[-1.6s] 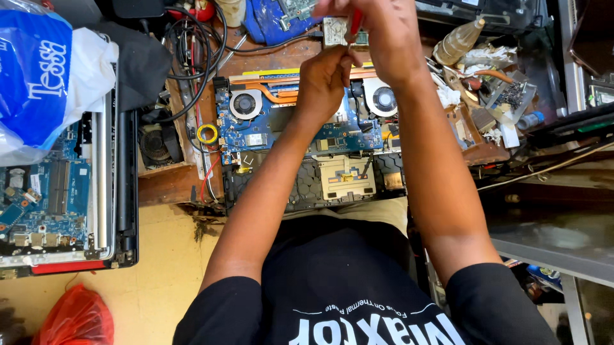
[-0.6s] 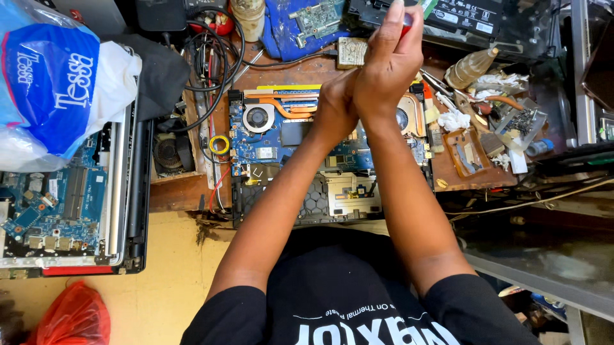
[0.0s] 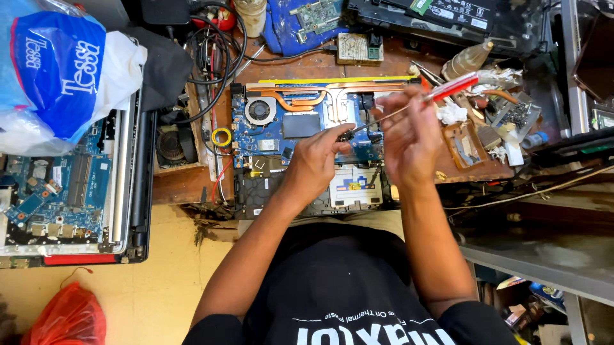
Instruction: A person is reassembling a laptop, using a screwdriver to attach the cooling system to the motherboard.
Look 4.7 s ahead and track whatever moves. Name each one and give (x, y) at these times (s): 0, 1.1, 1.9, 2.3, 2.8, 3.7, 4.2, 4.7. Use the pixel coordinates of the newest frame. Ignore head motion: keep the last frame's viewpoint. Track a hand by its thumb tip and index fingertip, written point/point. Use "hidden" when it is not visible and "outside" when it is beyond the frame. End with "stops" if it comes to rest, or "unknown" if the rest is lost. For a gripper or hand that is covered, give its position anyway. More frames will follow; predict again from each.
red-handled screwdriver: (414, 105) (394, 133) (399, 133) (404, 136) (408, 138) (403, 136) (400, 133) (394, 133)
left hand: (330, 145)/(353, 126) (338, 153)/(338, 144) (339, 150)/(338, 142) (333, 147)/(332, 145) (313, 134)/(320, 135) (317, 137)/(320, 139) (320, 137)/(323, 137) (321, 139)/(323, 135)
right hand: (418, 100)/(408, 90) (373, 138)/(379, 134) (370, 137)/(377, 135) (367, 141)/(374, 139) (372, 135)/(380, 136) (373, 132)/(379, 133) stops

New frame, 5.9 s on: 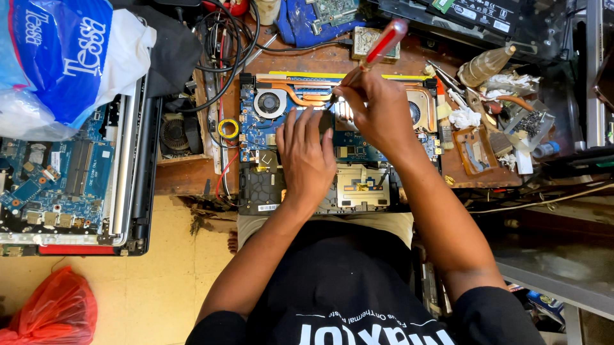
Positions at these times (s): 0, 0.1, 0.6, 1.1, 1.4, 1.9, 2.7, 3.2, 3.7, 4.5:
red-handled screwdriver: (365, 63) (356, 64) (351, 56) (362, 51) (353, 50) (355, 48) (346, 51) (416, 116) (411, 135) (414, 139)
left hand: (328, 131)/(320, 112) (323, 121)/(319, 102) (339, 74)/(346, 74) (356, 79)/(356, 69) (329, 89)/(343, 91) (333, 82)/(343, 91) (334, 79)/(342, 84) (340, 139)/(352, 112) (350, 147)/(351, 133) (336, 139)/(338, 141)
right hand: (341, 90)/(344, 88) (333, 88)/(347, 90) (339, 95)/(347, 80) (326, 49)/(383, 49) (340, 54)/(349, 32) (344, 52)/(347, 18) (330, 53)/(351, 51) (390, 117)/(390, 107) (383, 134)/(384, 132) (381, 135)/(382, 135)

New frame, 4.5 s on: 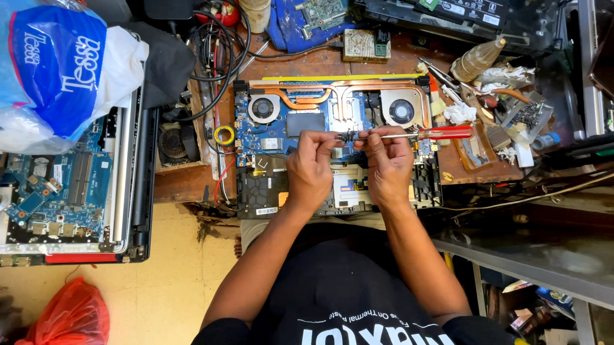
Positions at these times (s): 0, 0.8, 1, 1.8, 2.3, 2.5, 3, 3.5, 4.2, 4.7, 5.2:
red-handled screwdriver: (407, 135) (410, 133) (408, 129) (359, 70) (315, 67) (304, 65) (286, 58) (290, 50) (276, 45) (280, 47) (289, 42)
left hand: (330, 139)/(332, 141) (309, 133)/(310, 136) (303, 133)/(305, 136) (256, 117)/(252, 97) (267, 102)/(268, 89) (286, 87)/(280, 74) (287, 67)/(300, 68) (283, 80)/(291, 86) (271, 95)/(283, 95) (278, 84)/(287, 86) (285, 89)/(288, 79)
right hand: (375, 133)/(376, 133) (363, 129)/(365, 132) (357, 128)/(358, 131) (313, 97)/(312, 97) (293, 92)/(293, 95) (298, 90)/(299, 94) (286, 92)/(275, 37) (249, 51)/(284, 37) (256, 50)/(253, 3) (248, 43)/(263, 14) (259, 43)/(290, 30)

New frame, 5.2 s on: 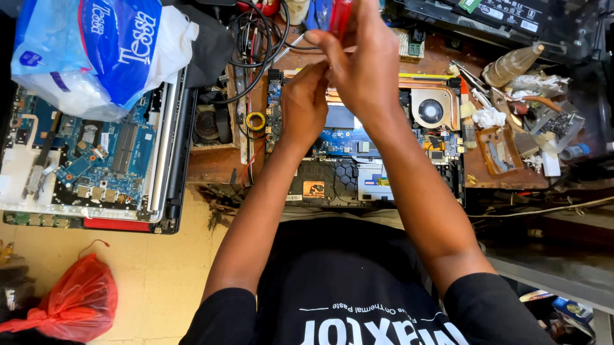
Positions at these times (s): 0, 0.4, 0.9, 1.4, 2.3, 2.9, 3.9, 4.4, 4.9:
red-handled screwdriver: (337, 34) (428, 97) (417, 126) (420, 126) (424, 130) (426, 133) (436, 132) (442, 141) (432, 133)
left hand: (324, 81)/(328, 71) (342, 132)/(352, 108) (358, 142)/(360, 129) (358, 140)/(363, 136) (347, 135)/(350, 134) (360, 133)/(362, 129) (359, 153)/(366, 151) (367, 157)/(370, 157) (358, 155)/(361, 154)
right hand: (312, 31)/(344, 21) (418, 96)/(428, 83) (407, 125)/(417, 124) (405, 127)/(418, 126) (413, 129)/(426, 131) (409, 132)/(421, 133) (410, 139)/(425, 136) (413, 146)/(431, 142) (403, 142)/(419, 137)

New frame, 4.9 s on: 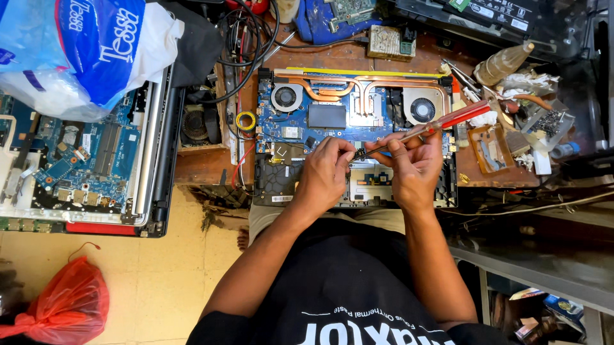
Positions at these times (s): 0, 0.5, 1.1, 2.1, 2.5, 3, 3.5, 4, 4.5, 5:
red-handled screwdriver: (422, 129) (424, 131) (438, 144) (444, 150) (411, 148) (399, 152) (458, 151) (489, 170) (496, 174) (496, 167)
left hand: (349, 152)/(351, 151) (346, 146)/(351, 144) (348, 146)/(351, 151) (320, 119)/(325, 127) (292, 122)/(303, 131) (311, 130)/(315, 133) (364, 159)/(365, 159) (387, 155)/(387, 154) (387, 153)/(385, 152) (383, 149)/(383, 148)
right hand: (394, 139)/(410, 133) (401, 135)/(416, 133) (419, 145)/(434, 144) (424, 151)/(442, 151) (382, 157)/(399, 152) (375, 162)/(389, 155) (436, 151)/(455, 150) (464, 164)/(485, 168) (465, 165)/(487, 172) (459, 157)/(480, 162)

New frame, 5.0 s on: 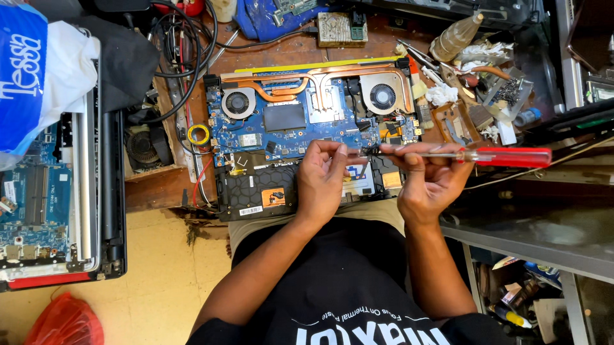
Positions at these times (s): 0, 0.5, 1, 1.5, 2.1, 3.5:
red-handled screwdriver: (453, 155) (438, 82) (416, 76) (416, 71) (419, 71) (408, 69)
left hand: (343, 148)/(343, 146) (333, 142)/(336, 144) (356, 115)/(357, 118) (360, 106)/(365, 107) (359, 112)/(362, 116) (358, 118)/(360, 116)
right hand: (416, 149)/(438, 151) (408, 92)/(421, 83) (388, 87)/(398, 82) (382, 87)/(388, 94) (390, 79)/(396, 80) (405, 65)/(449, 22)

